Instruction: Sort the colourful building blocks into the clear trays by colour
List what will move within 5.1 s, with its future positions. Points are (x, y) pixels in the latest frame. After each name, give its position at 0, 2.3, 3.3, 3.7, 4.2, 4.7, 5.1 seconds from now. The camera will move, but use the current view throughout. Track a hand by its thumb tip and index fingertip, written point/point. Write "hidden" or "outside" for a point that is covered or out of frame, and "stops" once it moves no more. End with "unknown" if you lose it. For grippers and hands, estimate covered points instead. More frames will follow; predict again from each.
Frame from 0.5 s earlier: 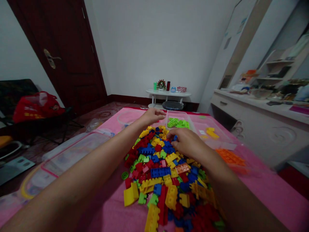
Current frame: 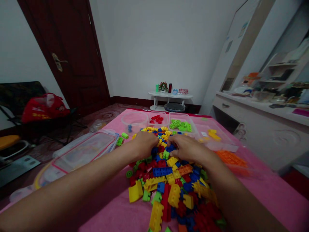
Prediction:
long blue block: (162, 171) (162, 171) (156, 173) (168, 166) (170, 140) (165, 131) (144, 106)
small blue block: hidden (177, 140) (183, 137) (184, 139) (190, 132) (166, 132) (137, 102)
left hand: (149, 149)/(154, 148) (170, 141)/(175, 137) (167, 177)/(167, 168) (166, 161)/(164, 161) (169, 142)/(170, 145) (166, 121)/(171, 126) (144, 101)/(145, 102)
right hand: (173, 153)/(169, 146) (178, 143)/(177, 138) (178, 140)/(177, 138) (182, 144)/(178, 139) (181, 135)/(181, 136) (168, 127)/(163, 128) (187, 115)/(182, 116)

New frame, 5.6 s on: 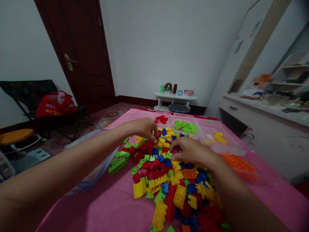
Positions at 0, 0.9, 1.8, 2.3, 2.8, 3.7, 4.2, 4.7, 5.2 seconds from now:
pile of mixed colourful blocks: (171, 175) (171, 175) (171, 175) (171, 175) (174, 166) (169, 165) (166, 158) (165, 160) (165, 163)
long blue block: (147, 111) (140, 122) (140, 122) hidden hidden hidden hidden hidden hidden
few red blocks: hidden (172, 149) (164, 144) (162, 117) hidden hidden hidden hidden hidden
left hand: (156, 142)/(157, 138) (143, 149)/(148, 148) (165, 134)/(170, 137) (166, 104)/(165, 105) (213, 189)/(220, 172) (182, 158)/(183, 153) (244, 216)/(245, 212) (231, 207)/(227, 195) (181, 155)/(178, 155)
right hand: (175, 157)/(172, 153) (173, 153)/(171, 155) (167, 135)/(165, 129) (195, 117)/(193, 116) (194, 119)/(192, 120) (220, 106)/(217, 108) (251, 96)/(241, 98) (236, 99)/(231, 102) (224, 103)/(220, 106)

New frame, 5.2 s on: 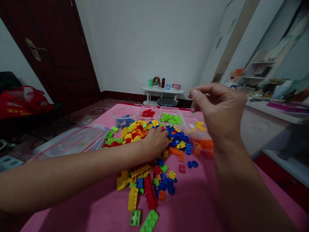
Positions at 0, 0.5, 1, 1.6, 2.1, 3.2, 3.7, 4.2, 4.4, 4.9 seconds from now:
pile of mixed colourful blocks: (150, 153) (145, 151) (146, 147) (145, 147) (145, 148) (146, 152) stops
long orange block: hidden hidden hidden hidden hidden (158, 123) (175, 116) (206, 138) stops
left hand: (163, 145)/(162, 145) outside/(169, 230) (165, 157)/(170, 152) (199, 186)/(197, 176) (161, 137)/(160, 138) (141, 122)/(143, 120) (162, 122)/(161, 123) (150, 122)/(151, 122) (145, 124)/(146, 124) (141, 137)/(145, 133)
right hand: (193, 91)/(191, 94) (189, 92)/(188, 94) (188, 93)/(187, 96) (189, 94)/(186, 96) (172, 125)/(170, 126) (158, 127)/(156, 120) (165, 116)/(166, 117) (200, 122)/(204, 126) (176, 124)/(174, 124) (159, 136)/(155, 132)

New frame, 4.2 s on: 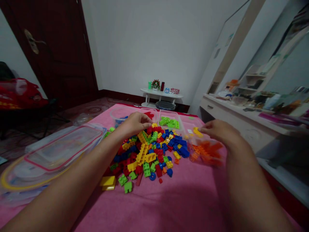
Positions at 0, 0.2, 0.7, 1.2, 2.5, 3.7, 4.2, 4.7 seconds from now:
handful of red blocks: hidden hidden hidden hidden (155, 133) (157, 126) (154, 127) (147, 107)
long light green block: hidden hidden (152, 139) (147, 127) (148, 140) stops
long yellow block: hidden hidden hidden (145, 132) (146, 144) stops
left hand: (151, 125)/(152, 125) (145, 127)/(147, 127) (141, 139)/(145, 136) (144, 128)/(145, 127) (141, 128)/(148, 124) (153, 115)/(160, 122) (157, 118)/(160, 120) (155, 99)/(153, 98)
right hand: (199, 128)/(202, 132) (176, 129)/(174, 129) (159, 139)/(154, 135) (154, 139)/(153, 137) (156, 135)/(149, 131) (160, 125)/(159, 121) (164, 115)/(163, 110) (177, 110)/(176, 108)

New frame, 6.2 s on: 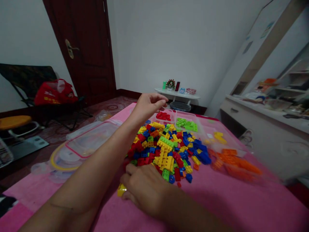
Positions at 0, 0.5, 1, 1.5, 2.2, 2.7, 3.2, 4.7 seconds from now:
flat yellow square block: (122, 189) (147, 169) (213, 133) stops
red rectangular block: hidden (154, 164) (232, 125) (194, 130) (179, 124) (176, 122) (176, 128) hidden
left hand: (166, 101)/(168, 101) (170, 109)/(169, 108) (177, 127)/(179, 127) (193, 133)/(194, 124) (182, 128)/(181, 125) (175, 120)/(178, 122) (176, 117)/(183, 123) (193, 154)/(199, 154)
right hand: (125, 193)/(127, 186) (149, 173)/(147, 168) (225, 124)/(222, 122) (195, 113)/(184, 119) (185, 127)/(182, 129) (187, 141)/(184, 138) (186, 121)/(184, 118) (202, 140)/(198, 132)

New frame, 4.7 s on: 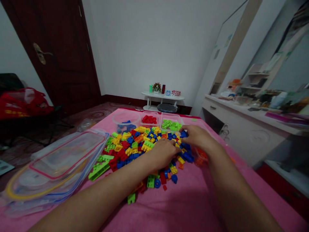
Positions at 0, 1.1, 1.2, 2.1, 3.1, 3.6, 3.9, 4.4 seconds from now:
handful of blue blocks: (184, 135) (162, 129) (160, 131) hidden (125, 123) stops
long light green block: (149, 144) (149, 144) (149, 144) (149, 144) (162, 136) (163, 137) (166, 128) (165, 129)
left hand: (176, 154)/(181, 153) (159, 120)/(167, 125) (158, 120)/(169, 125) (143, 110)/(143, 110) (155, 132)/(155, 134) (145, 134)/(149, 132) (144, 131)/(149, 130) (148, 133)/(149, 133)
right hand: (183, 139)/(180, 132) (171, 116)/(172, 119) (163, 123)/(166, 119) (156, 138)/(153, 135) (159, 140)/(162, 135) (161, 142)/(163, 139) (161, 131)/(164, 129) (160, 132)/(162, 130)

